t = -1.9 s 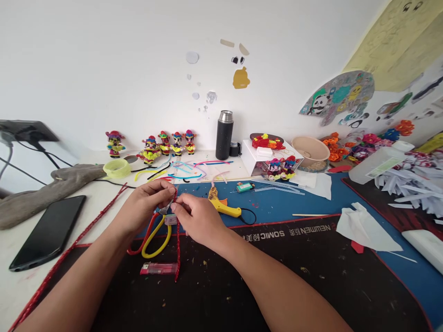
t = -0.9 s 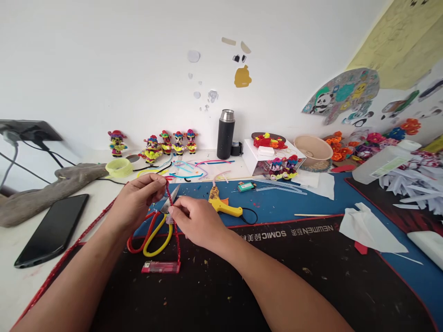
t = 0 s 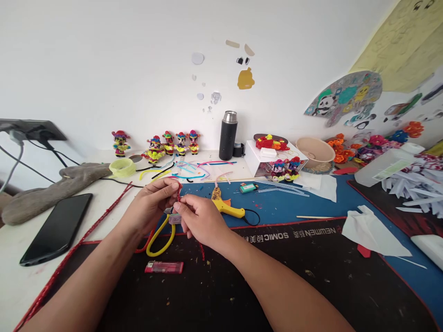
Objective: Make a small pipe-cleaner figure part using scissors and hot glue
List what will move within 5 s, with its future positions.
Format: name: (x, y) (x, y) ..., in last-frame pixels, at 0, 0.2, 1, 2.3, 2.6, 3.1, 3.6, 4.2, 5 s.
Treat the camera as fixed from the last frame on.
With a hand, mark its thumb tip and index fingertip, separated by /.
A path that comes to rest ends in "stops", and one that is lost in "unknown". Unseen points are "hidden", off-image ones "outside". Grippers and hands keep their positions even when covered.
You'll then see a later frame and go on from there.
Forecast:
red pipe cleaner: (190, 219) (189, 219) (165, 237) (166, 259) (166, 250) (164, 238) (153, 223) (158, 200) (138, 193)
left hand: (180, 185)/(177, 188) (177, 183)/(174, 187) (180, 187)/(178, 194) (184, 201)/(175, 213) (186, 208)/(184, 206) (182, 201)/(185, 198) (182, 201)/(184, 194) (185, 197)/(185, 196) (187, 190)/(185, 201)
right hand: (176, 205)/(176, 215) (174, 205)/(174, 215) (184, 188)/(186, 199) (183, 196)/(184, 203) (185, 192)/(188, 200) (183, 194)/(187, 202) (183, 193)/(187, 201) (181, 193)/(186, 200) (190, 183)/(195, 192)

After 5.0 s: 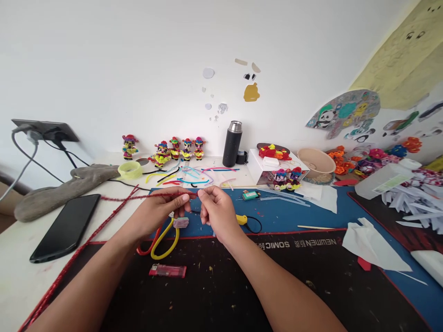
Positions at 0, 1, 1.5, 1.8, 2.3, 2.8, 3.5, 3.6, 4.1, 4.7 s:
red pipe cleaner: (149, 196) (149, 191) (166, 173) (164, 176) (159, 181) (157, 180) (162, 177) (165, 175) (164, 172) (156, 181)
right hand: (197, 189)/(200, 197) (194, 193)/(198, 201) (188, 201)/(192, 207) (188, 199)/(192, 207) (190, 196)/(194, 202) (191, 195)/(195, 200) (190, 201)/(192, 205) (189, 203)/(191, 206) (189, 199)/(191, 204) (189, 199)/(193, 204)

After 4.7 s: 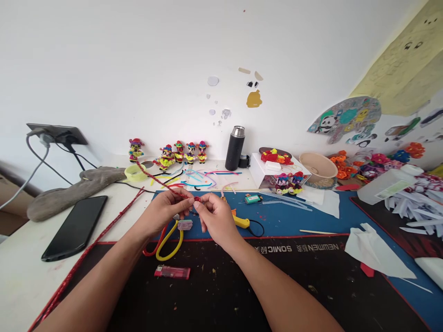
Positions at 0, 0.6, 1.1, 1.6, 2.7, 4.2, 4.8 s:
red pipe cleaner: (163, 184) (163, 184) (161, 190) (163, 185) (169, 184) (162, 187) (162, 196)
left hand: (199, 201)/(194, 203) (199, 202)/(193, 203) (196, 199)/(195, 207) (197, 199)/(191, 205) (193, 208)/(190, 209) (200, 199)/(193, 205) (202, 202)/(198, 206)
right hand: (194, 202)/(197, 207) (194, 201)/(197, 206) (198, 198)/(201, 203) (196, 203)/(198, 208) (192, 208)/(194, 214) (197, 198)/(199, 205) (201, 195)/(204, 202)

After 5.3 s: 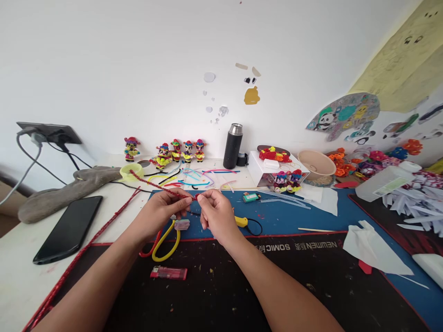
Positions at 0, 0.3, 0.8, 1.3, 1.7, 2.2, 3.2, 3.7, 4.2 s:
red pipe cleaner: (161, 187) (160, 185) (183, 176) (181, 181) (168, 184) (165, 186) (170, 181) (185, 181) (184, 183)
left hand: (195, 199)/(193, 202) (194, 198)/(191, 202) (194, 199)/(187, 208) (196, 201)/(188, 209) (198, 204)/(193, 206) (197, 201)/(192, 203) (191, 199)/(183, 207) stops
right hand: (197, 194)/(201, 201) (195, 197)/(199, 203) (191, 202)/(195, 208) (192, 202)/(195, 208) (194, 199)/(197, 206) (193, 197)/(197, 202) (190, 202)/(194, 207) (190, 204)/(193, 208) (190, 204)/(191, 209)

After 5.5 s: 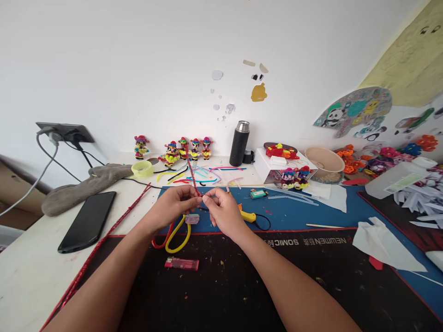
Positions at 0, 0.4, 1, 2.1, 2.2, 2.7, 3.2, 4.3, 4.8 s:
red pipe cleaner: (194, 180) (191, 178) (196, 178) (197, 177) (197, 177) (185, 172) (192, 177) (189, 177) (197, 177)
left hand: (207, 200)/(197, 204) (206, 197)/(195, 202) (209, 202)/(198, 205) (206, 200)/(196, 205) (206, 200)/(196, 206) (201, 190)/(191, 199) (206, 196)/(197, 200) stops
right hand: (202, 196)/(205, 202) (204, 193)/(205, 199) (204, 193)/(208, 198) (205, 195)/(207, 200) (205, 195)/(207, 199) (208, 188)/(212, 201) (201, 193)/(204, 198) (202, 194)/(206, 201) (200, 197)/(203, 203)

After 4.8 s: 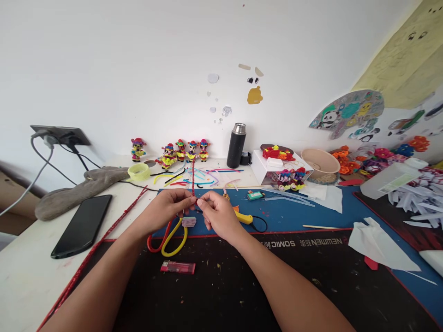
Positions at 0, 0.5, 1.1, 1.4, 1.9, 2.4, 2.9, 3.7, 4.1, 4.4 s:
red pipe cleaner: (193, 180) (185, 180) (181, 180) (180, 181) (185, 180) (186, 181) (186, 180) (189, 178) (187, 181) (184, 180)
left hand: (201, 198)/(193, 209) (199, 201)/(194, 208) (203, 196)/(195, 202) (205, 198)/(197, 204) (197, 199)/(192, 207) (202, 199)/(192, 206) (203, 194)/(198, 202) (201, 198)/(193, 205) (202, 197)/(196, 203) (200, 200)/(194, 207)

